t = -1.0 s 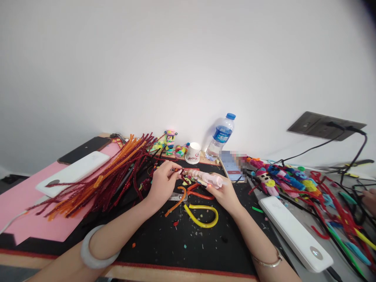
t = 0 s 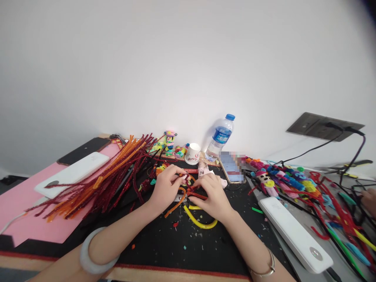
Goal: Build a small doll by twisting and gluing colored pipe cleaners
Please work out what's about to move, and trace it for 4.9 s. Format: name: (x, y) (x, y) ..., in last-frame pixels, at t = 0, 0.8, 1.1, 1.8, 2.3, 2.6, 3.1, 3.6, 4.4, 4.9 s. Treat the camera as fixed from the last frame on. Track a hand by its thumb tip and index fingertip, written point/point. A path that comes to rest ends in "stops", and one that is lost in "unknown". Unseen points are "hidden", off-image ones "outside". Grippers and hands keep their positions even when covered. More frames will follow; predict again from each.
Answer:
pale pink hot glue gun: (206, 170) (206, 170) (206, 170) (206, 170) (206, 170) (206, 170) (206, 170) (206, 170) (210, 170) (208, 179)
small dark red pipe cleaner piece: (189, 179) (194, 185) (196, 185) (198, 185) (195, 182) (194, 181) (194, 181) (191, 177) (181, 170) (182, 170)
left hand: (183, 177)/(186, 176) (186, 183)/(192, 186) (189, 184)/(193, 187) (195, 186)/(190, 182) (191, 181)/(186, 178) (190, 179)/(185, 177) (192, 181)/(186, 179) (190, 177)/(184, 175) (183, 172)/(178, 171) (182, 169)/(176, 169)
right hand: (191, 196)/(195, 189) (204, 182)/(203, 189) (205, 181)/(205, 188) (203, 181)/(208, 192) (201, 184)/(201, 193) (199, 186)/(201, 196) (198, 188)/(199, 198) (206, 182)/(204, 187) (211, 177)/(210, 169) (207, 184)/(205, 179)

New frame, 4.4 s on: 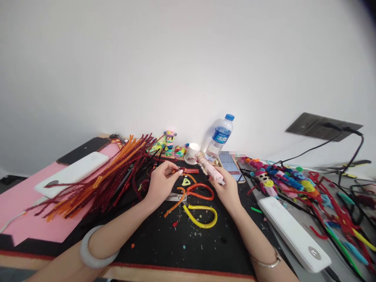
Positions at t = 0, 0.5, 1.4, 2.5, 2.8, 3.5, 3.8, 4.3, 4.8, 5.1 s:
pale pink hot glue gun: (210, 169) (208, 178) (206, 178) (207, 172) stops
small dark red pipe cleaner piece: (181, 170) (182, 170) (182, 171) (192, 179) (193, 180) (192, 179) (194, 181) (195, 183) stops
left hand: (183, 171)/(178, 171) (181, 169)/(176, 169) (182, 170)/(178, 170) (190, 177)/(184, 175) (190, 179)/(185, 177) (189, 177)/(183, 177) (190, 178)/(185, 177) (192, 181)/(187, 180) stops
right hand: (210, 177)/(209, 169) (206, 183)/(205, 179) (205, 183)/(207, 186) (200, 186)/(198, 181) (199, 185)/(195, 187) (199, 187)/(192, 184) (200, 187)/(196, 187) stops

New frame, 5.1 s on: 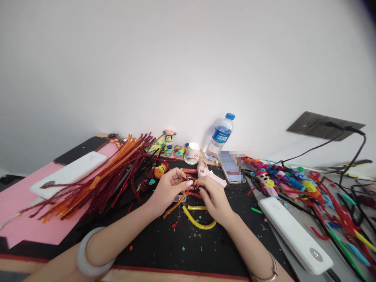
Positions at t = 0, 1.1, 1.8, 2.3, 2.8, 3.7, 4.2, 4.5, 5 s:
left hand: (192, 182)/(185, 180) (191, 182)/(185, 182) (186, 185)/(186, 187) (185, 185)/(186, 188) (190, 185)/(187, 186) (189, 186)/(187, 187) (192, 185)/(186, 184) stops
right hand: (201, 189)/(194, 187) (199, 189)/(194, 186) (197, 189)/(193, 189) (197, 187)/(194, 190) (199, 189)/(197, 190) (198, 186)/(197, 193) stops

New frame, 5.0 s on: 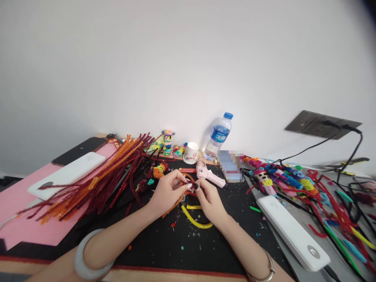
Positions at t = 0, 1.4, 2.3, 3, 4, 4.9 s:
pale pink hot glue gun: (206, 173) (206, 173) (206, 173) (206, 173) (206, 173) (214, 171)
small dark red pipe cleaner piece: (194, 186) (195, 182) (202, 182) (198, 161) (186, 185) hidden
dark red, orange and yellow pipe cleaner doll: (158, 170) (158, 170) (161, 168) (178, 166) (163, 158) (175, 168)
left hand: (191, 185)/(184, 184) (192, 183)/(191, 177) (168, 160)/(163, 152) (183, 171)/(180, 162) (169, 161)/(161, 152) (178, 172)/(178, 160)
right hand: (196, 186)/(196, 194) (204, 180)/(201, 188) (201, 185)/(200, 178) (203, 165)/(202, 161) (192, 188)/(188, 180) (209, 179)/(205, 167)

